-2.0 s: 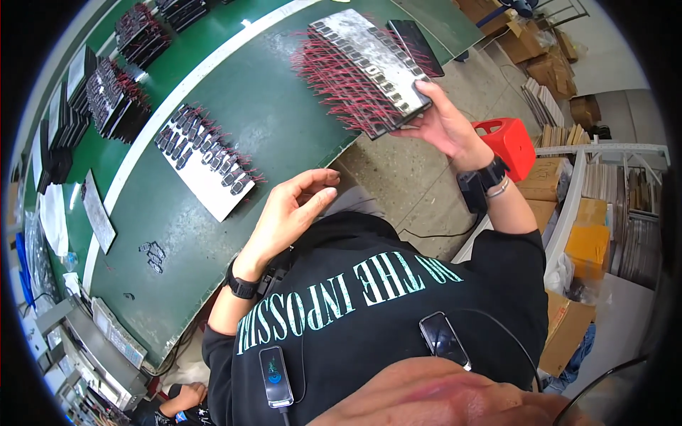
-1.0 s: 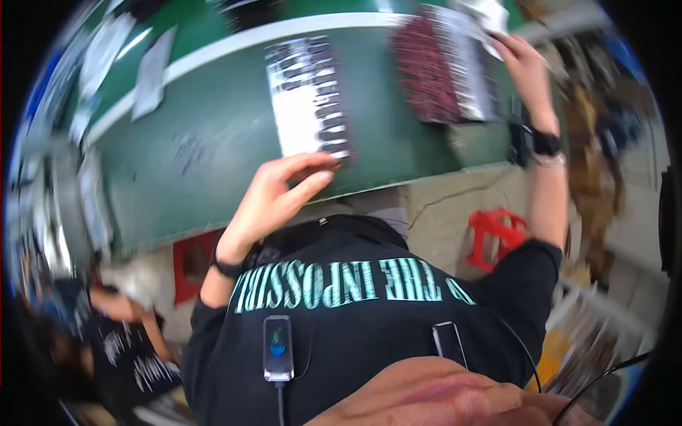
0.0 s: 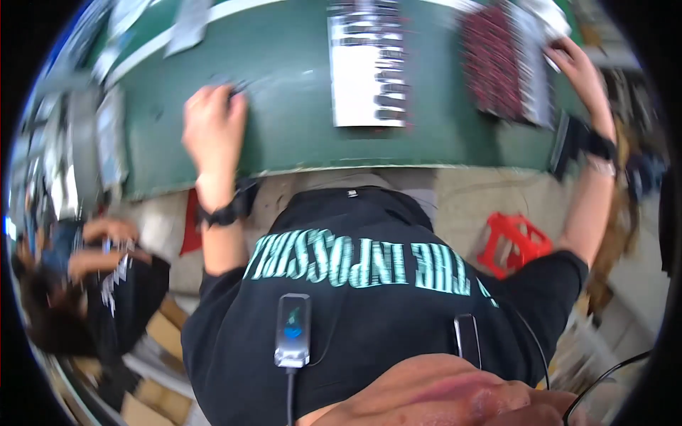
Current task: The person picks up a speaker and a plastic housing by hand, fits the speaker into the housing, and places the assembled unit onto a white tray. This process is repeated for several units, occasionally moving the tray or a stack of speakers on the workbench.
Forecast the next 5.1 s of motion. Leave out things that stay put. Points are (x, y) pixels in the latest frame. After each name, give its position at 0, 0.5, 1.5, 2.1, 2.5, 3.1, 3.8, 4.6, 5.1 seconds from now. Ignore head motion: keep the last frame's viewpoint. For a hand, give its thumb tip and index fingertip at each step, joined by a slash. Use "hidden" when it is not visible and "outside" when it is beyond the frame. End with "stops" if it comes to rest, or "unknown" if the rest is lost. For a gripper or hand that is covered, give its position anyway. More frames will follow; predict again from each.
black plastic housing: (234, 91) (246, 67) (382, 101) (383, 111) (381, 114) (379, 102) (380, 107) (338, 68) (328, 55)
small wired speaker: hidden (561, 55) (393, 103) (387, 111) (384, 114) (382, 102) (383, 107) (341, 68) (330, 56)
left hand: (236, 95)/(228, 92) (234, 77)/(230, 60) (377, 113)/(387, 86) (377, 122)/(386, 94) (376, 124)/(385, 97) (372, 114)/(379, 86) (373, 116)/(387, 92) (327, 66)/(325, 54) (318, 65)/(313, 51)
right hand: (548, 50)/(548, 43) (576, 80)/(574, 64) (409, 108)/(405, 92) (401, 114)/(396, 103) (394, 116)/(393, 106) (393, 107)/(394, 98) (395, 112)/(393, 101) (480, 102)/(475, 71) (554, 73)/(548, 61)

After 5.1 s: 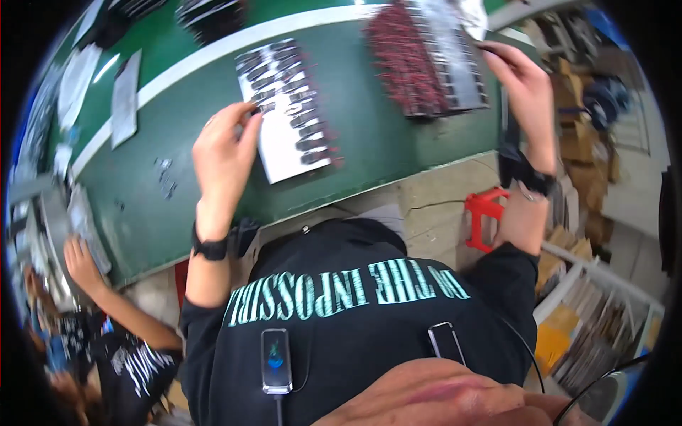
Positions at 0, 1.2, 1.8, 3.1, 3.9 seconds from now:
black plastic housing: (265, 108) (288, 91) stops
black plastic housing: hidden (200, 129) (315, 126) (325, 142) (292, 109)
small wired speaker: (267, 108) (290, 90) stops
small wired speaker: (478, 45) (421, 120) (319, 125) (327, 142) (294, 109)
left hand: (258, 119)/(251, 107) (198, 135)/(194, 133) (302, 129)/(307, 116) (314, 143)/(313, 133) (288, 118)/(277, 111)
right hand: (490, 58)/(482, 48) (444, 132)/(434, 119) (333, 129)/(331, 114) (334, 149)/(325, 122) (521, 77)/(518, 63)

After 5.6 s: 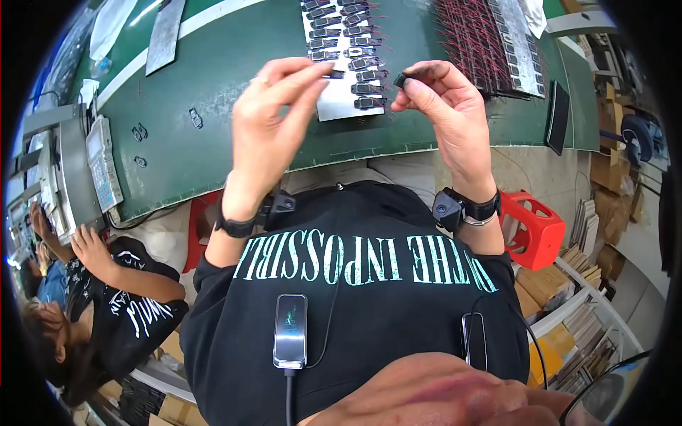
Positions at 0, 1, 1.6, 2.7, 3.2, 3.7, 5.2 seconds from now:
black plastic housing: (334, 73) (377, 88) (376, 100) (330, 69) hidden hidden (337, 73)
black plastic housing: (196, 118) (196, 118) (196, 118) (196, 118) (196, 118) (203, 109) (377, 91)
small wired speaker: (401, 80) (375, 87) (373, 97) (329, 69) hidden hidden (337, 69)
small wired speaker: hidden hidden hidden hidden hidden (543, 46) (379, 90)
left hand: (308, 86)/(313, 66) (371, 101)/(376, 68) (374, 111)/(373, 65) (313, 70)/(302, 72) (276, 85)/(269, 85) (206, 114)/(196, 115) (368, 101)/(368, 79)
right hand: (412, 88)/(402, 74) (389, 91)/(384, 78) (382, 102)/(378, 81) (549, 87)/(548, 72) (549, 54)/(546, 44) (547, 54)/(544, 43) (389, 94)/(385, 80)

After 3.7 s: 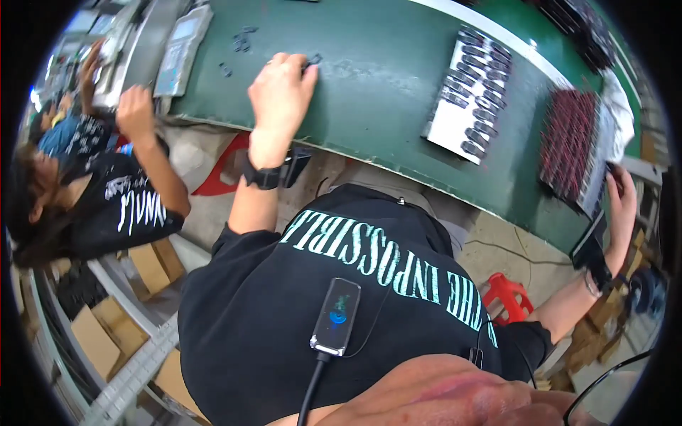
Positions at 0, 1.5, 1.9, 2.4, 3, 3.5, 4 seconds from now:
black plastic housing: (312, 61) (476, 133) (477, 141) (476, 141) (470, 138) (443, 143) (440, 106)
small wired speaker: (610, 167) (478, 134) (478, 142) (478, 141) (472, 139) (444, 144) (441, 106)
left hand: (312, 67)/(301, 62) (463, 137)/(471, 120) (464, 145)/(473, 127) (463, 145)/(473, 126) (459, 141)/(469, 124) (431, 139)/(436, 130) (426, 103)/(423, 93)
right hand: (610, 175)/(611, 165) (482, 141)/(485, 128) (486, 146)/(487, 132) (486, 149)/(487, 135) (481, 141)/(482, 121) (448, 156)/(457, 136) (575, 209)/(583, 200)

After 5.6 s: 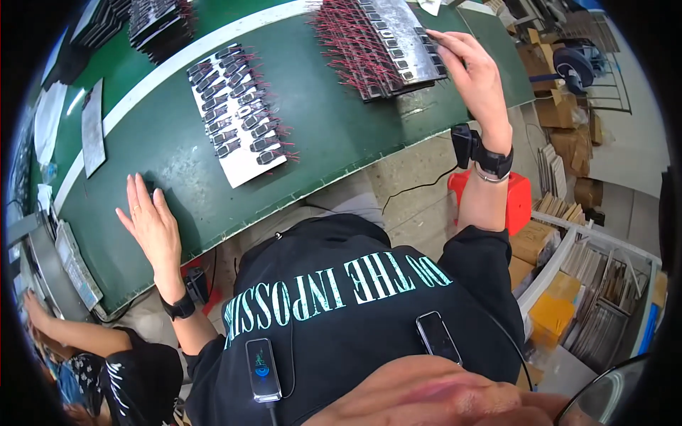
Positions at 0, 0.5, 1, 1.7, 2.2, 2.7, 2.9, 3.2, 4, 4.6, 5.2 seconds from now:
black plastic housing: hidden (143, 192) (145, 181) (250, 168) (252, 166) (258, 174) (260, 175) (254, 184) (246, 174) (240, 166) (240, 166)
black plastic housing: hidden (160, 189) (161, 191) (161, 191) (161, 191) (161, 191) (161, 191) (161, 191) (165, 183) (157, 176) (208, 151)
small wired speaker: hidden (431, 34) (399, 95) (252, 167) (254, 164) (260, 173) (262, 173) (257, 182) (249, 173) (242, 165) (242, 165)
small wired speaker: hidden hidden hidden hidden hidden hidden hidden hidden hidden (427, 52) (315, 137)
left hand: (152, 195)/(136, 177) (141, 200)/(138, 189) (139, 189)/(135, 180) (248, 175)/(248, 159) (243, 171)/(247, 155) (249, 178)/(253, 162) (253, 179)/(255, 167) (248, 181)/(244, 177) (161, 192)/(157, 184) (156, 188)/(154, 178) (204, 176)/(197, 158)
right hand: (438, 49)/(430, 31) (437, 35)/(433, 29) (418, 97)/(412, 83) (272, 170)/(262, 162) (268, 160)/(262, 150) (267, 169)/(262, 156) (268, 174)/(262, 161) (286, 171)/(275, 155) (452, 61)/(445, 46) (432, 54)/(427, 42) (334, 130)/(325, 116)

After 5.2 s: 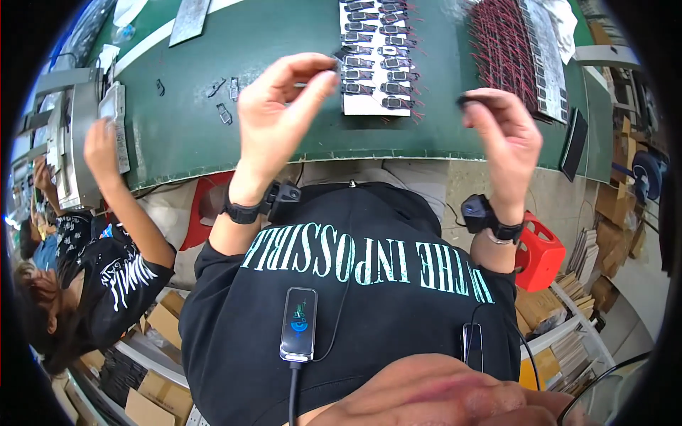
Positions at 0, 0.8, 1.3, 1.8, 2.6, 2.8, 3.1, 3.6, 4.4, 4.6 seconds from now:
white tray: (376, 51) (376, 51) (376, 51) (378, 45) (393, 48) stops
black plastic housing: (339, 56) (391, 96) (395, 103) (357, 98) (380, 97) (372, 98) stops
small wired speaker: (465, 102) (394, 96) (398, 103) (360, 98) (382, 97) (374, 99) stops
left hand: (325, 77)/(326, 57) (380, 103)/(390, 74) (383, 107)/(389, 89) (344, 97)/(340, 97) (367, 109)/(368, 91) (359, 85)/(364, 64) (352, 27)/(359, 0) (362, 40)/(371, 13) (355, 82)/(367, 56) (349, 93)/(369, 67)
right hand: (476, 106)/(474, 90) (406, 97)/(401, 86) (402, 103)/(401, 89) (409, 99)/(406, 77) (410, 124)/(407, 110) (412, 121)/(409, 108) (418, 120)/(416, 107) (421, 125)/(421, 112) (438, 130)/(437, 118) (448, 131)/(448, 119)

